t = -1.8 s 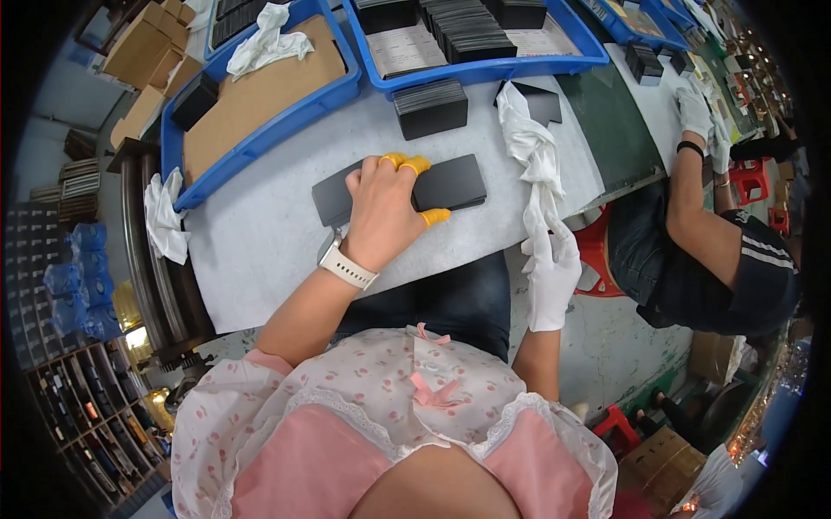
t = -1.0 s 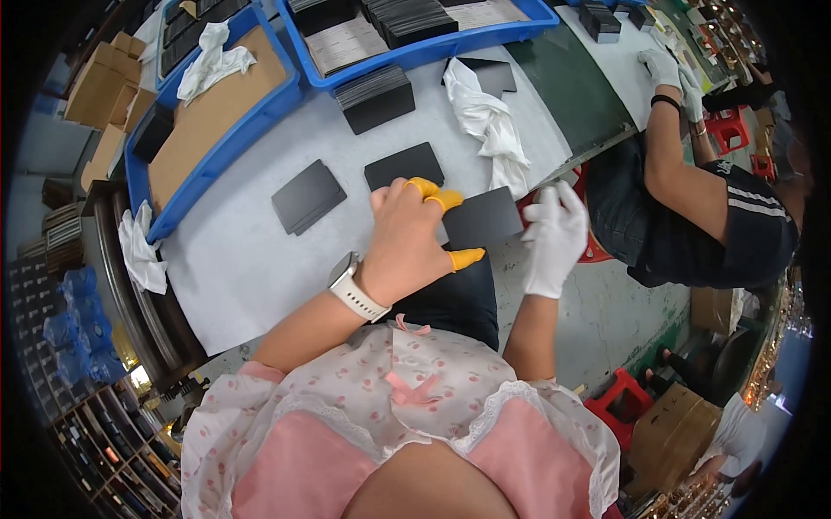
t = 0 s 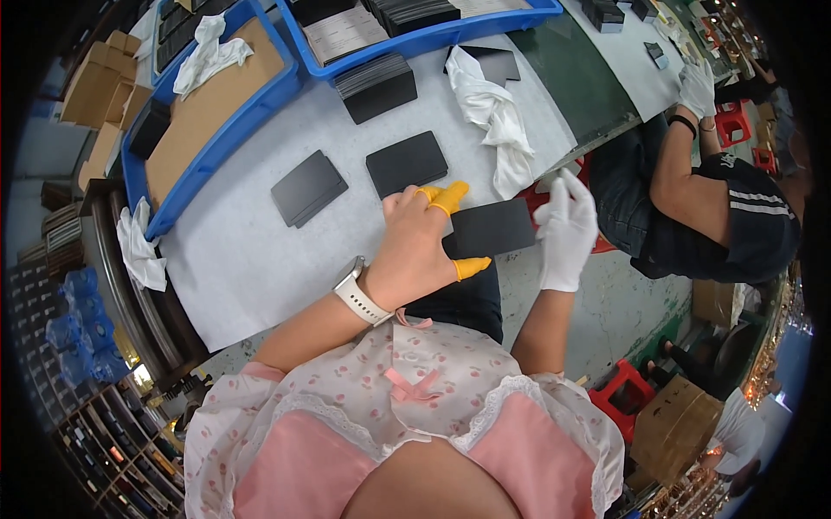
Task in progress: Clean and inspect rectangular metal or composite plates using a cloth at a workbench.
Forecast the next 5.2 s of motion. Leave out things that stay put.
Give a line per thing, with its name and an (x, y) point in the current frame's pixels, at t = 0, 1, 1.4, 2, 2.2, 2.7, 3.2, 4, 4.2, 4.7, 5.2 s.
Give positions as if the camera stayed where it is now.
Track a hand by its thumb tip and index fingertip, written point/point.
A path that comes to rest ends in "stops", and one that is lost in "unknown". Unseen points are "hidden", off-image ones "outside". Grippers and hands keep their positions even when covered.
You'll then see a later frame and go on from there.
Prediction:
dark rectangular plate: (490, 228) (489, 208) (481, 219) (488, 223) (479, 227) (486, 233) (482, 226) (487, 233) (488, 232) (485, 231) (481, 226)
left hand: (467, 253)/(455, 190) (466, 242)/(475, 160) (467, 251)/(463, 161) (451, 250)/(442, 195) (451, 254)/(441, 204) (453, 258)/(438, 207) (449, 257)/(428, 202) (454, 264)/(437, 209) (454, 267)/(439, 208) (446, 263)/(434, 209) (456, 263)/(430, 209)
right hand: (544, 180)/(548, 166) (510, 181)/(524, 163) (519, 184)/(544, 165) (530, 175)/(530, 158) (474, 201)/(514, 156) (553, 191)/(564, 171) (538, 190)/(527, 176) (544, 185)/(533, 171) (546, 185)/(523, 173) (528, 196)/(523, 173) (504, 230)/(505, 178)

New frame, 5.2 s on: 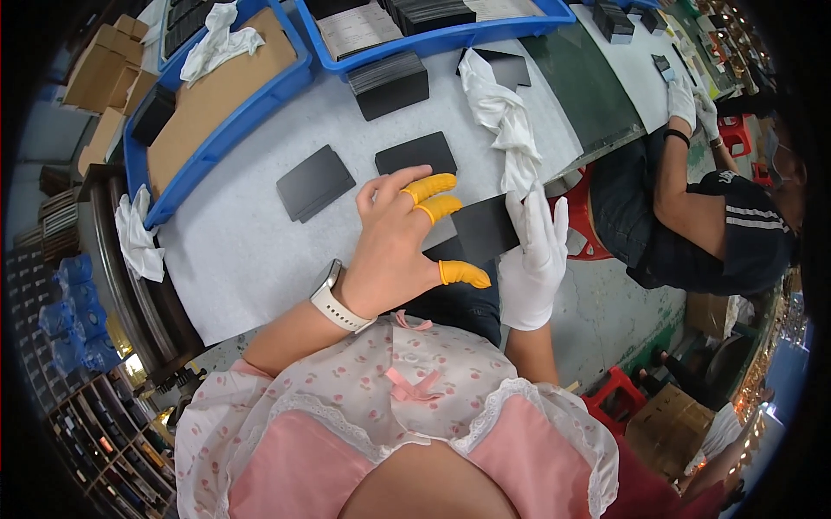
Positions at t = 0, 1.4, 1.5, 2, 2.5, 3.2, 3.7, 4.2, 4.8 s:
dark rectangular plate: (488, 230) (485, 233) (483, 234) (467, 229) (466, 217) (470, 225) (467, 226) (473, 254) (418, 228)
left hand: (463, 265)/(439, 210) (449, 262)/(435, 203) (447, 262)/(435, 202) (445, 257)/(427, 205) (441, 253)/(416, 201) (440, 262)/(415, 213) (430, 259)/(404, 220) (441, 291)/(424, 233) (398, 254)/(402, 190)
right hand: (509, 234)/(515, 183) (505, 189)/(505, 168) (504, 187)/(508, 164) (471, 181)/(493, 163) (559, 180)/(556, 171) (462, 206)/(515, 160) (463, 218)/(518, 167) (507, 182)/(519, 156) (414, 233)/(413, 196)

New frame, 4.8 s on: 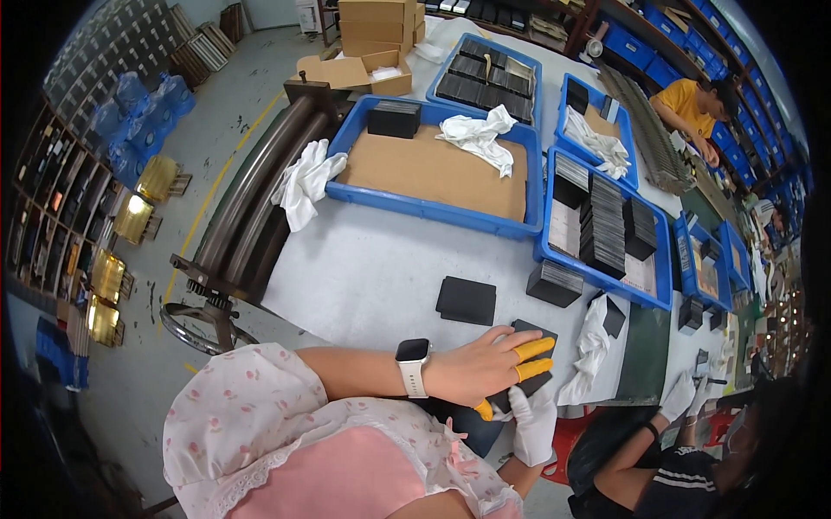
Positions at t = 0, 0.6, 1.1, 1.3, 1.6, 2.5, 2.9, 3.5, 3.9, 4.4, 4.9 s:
dark rectangular plate: (519, 385) (432, 128) (381, 117) (398, 121) (432, 148) hidden hidden hidden hidden hidden hidden
dark rectangular plate: (534, 336) (534, 336) (534, 336) (534, 336) (534, 336) (529, 343) (543, 383) (542, 411) (538, 412) (539, 408) (557, 405)
left hand: (485, 390)/(522, 358) (441, 147)/(403, 128) (386, 113)/(351, 98) (401, 110)/(369, 89) (509, 329)/(524, 305) (504, 349)/(516, 313) (513, 390)/(532, 351) (511, 411)/(536, 370) (509, 414)/(528, 372) (509, 411)/(536, 364) (515, 418)/(558, 365)
right hand: (506, 385)/(516, 364) (558, 360)/(548, 364) (544, 355)/(539, 358) (547, 358)/(542, 361) (560, 370)/(552, 363) (571, 399)/(555, 381) (601, 399)/(593, 377) (580, 413)/(591, 406) (577, 416)/(590, 406) (561, 430)/(591, 409) (537, 400)/(553, 386)

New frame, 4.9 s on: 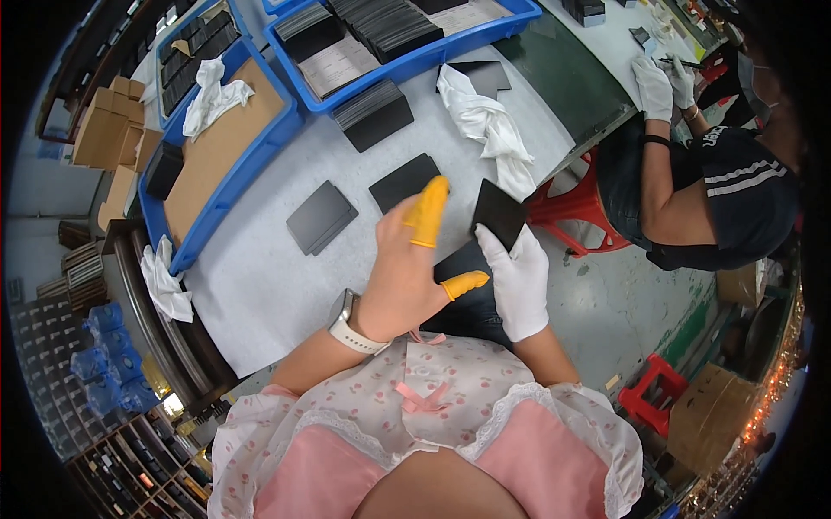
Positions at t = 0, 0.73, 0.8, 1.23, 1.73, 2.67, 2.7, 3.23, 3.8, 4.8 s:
dark rectangular plate: (499, 214) (478, 242) (481, 243) (486, 235) (490, 239) (487, 246) (489, 248) (485, 239) (480, 237) hidden
left hand: (463, 270)/(436, 182) (454, 275)/(447, 183) (456, 276)/(452, 185) (457, 265)/(443, 197) (463, 268)/(451, 204) (460, 267)/(454, 211) (460, 268)/(453, 212) (456, 265)/(444, 210) (453, 262)/(438, 206) unknown
right hand: (471, 228)/(476, 196) (533, 189)/(536, 172) (504, 204)/(512, 179) (510, 202)/(514, 180) (561, 193)/(551, 178) (498, 196)/(524, 171) (506, 191)/(529, 170) (552, 188)/(554, 176) (546, 188)/(545, 175) (547, 189)/(541, 177)

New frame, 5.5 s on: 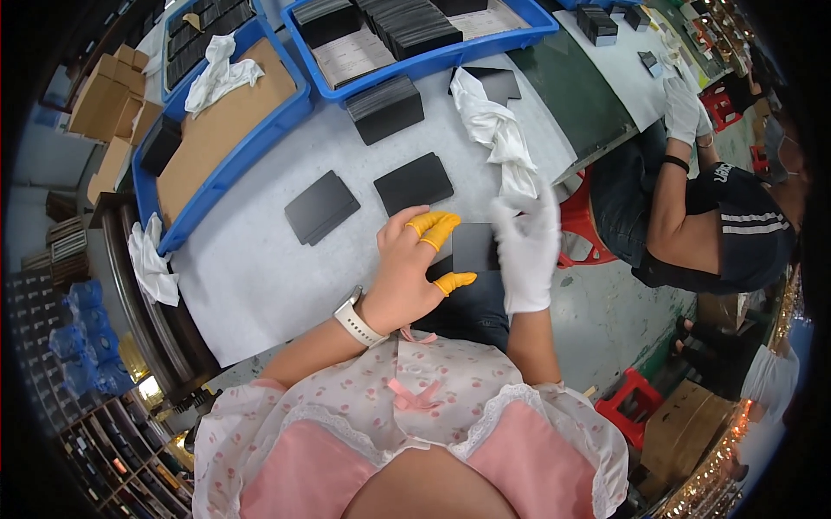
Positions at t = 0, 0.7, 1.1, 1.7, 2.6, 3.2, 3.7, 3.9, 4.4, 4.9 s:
dark rectangular plate: (482, 247) (474, 235) (489, 235) (233, 207) (219, 208) stops
dark rectangular plate: (414, 183) (414, 183) (414, 183) (414, 183) (411, 183) (411, 181) (414, 182) (411, 186) (448, 201) (433, 215)
left hand: (456, 271)/(449, 216) (451, 264)/(436, 204) (449, 283)/(451, 215) (227, 232)/(199, 202) (395, 217)/(373, 166) (394, 212)/(370, 172) (390, 212)/(364, 175) (391, 211)/(367, 173) (419, 240)/(401, 181) (413, 256)/(394, 197)
right hand: (484, 206)/(528, 168) (511, 243)/(503, 194) (443, 250)/(450, 224) (513, 206)/(526, 184) (508, 218)/(516, 200) (499, 217)/(502, 201) (494, 218)/(494, 204) (492, 216)/(492, 203) (439, 233)/(471, 162) (406, 253)/(433, 150)

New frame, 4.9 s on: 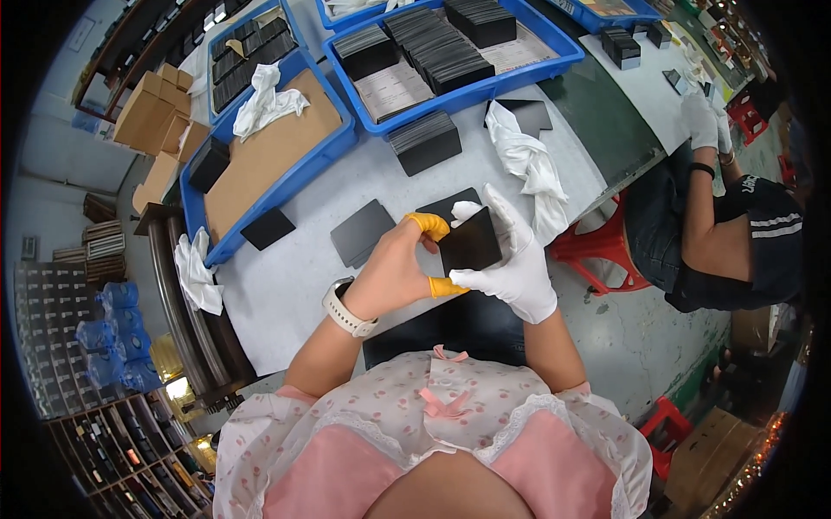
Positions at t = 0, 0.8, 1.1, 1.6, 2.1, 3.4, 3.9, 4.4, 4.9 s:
dark rectangular plate: (470, 243) (453, 251) (446, 280) (436, 293) (433, 293) (458, 213) (504, 256) stops
left hand: (451, 280)/(435, 225) (449, 276)/(438, 213) (444, 282)/(427, 226) (437, 292)/(419, 242) (436, 290)/(419, 242) (450, 237)/(434, 189) (480, 275)/(474, 212) (486, 293)/(467, 218) (478, 287)/(459, 220)
right hand: (444, 277)/(470, 181) (446, 270)/(441, 209) (432, 286)/(425, 243) (426, 302)/(409, 254) (421, 300)/(407, 257) (510, 221)/(531, 197) (507, 214)/(516, 189) (559, 205)/(557, 198) (582, 229)/(555, 221)

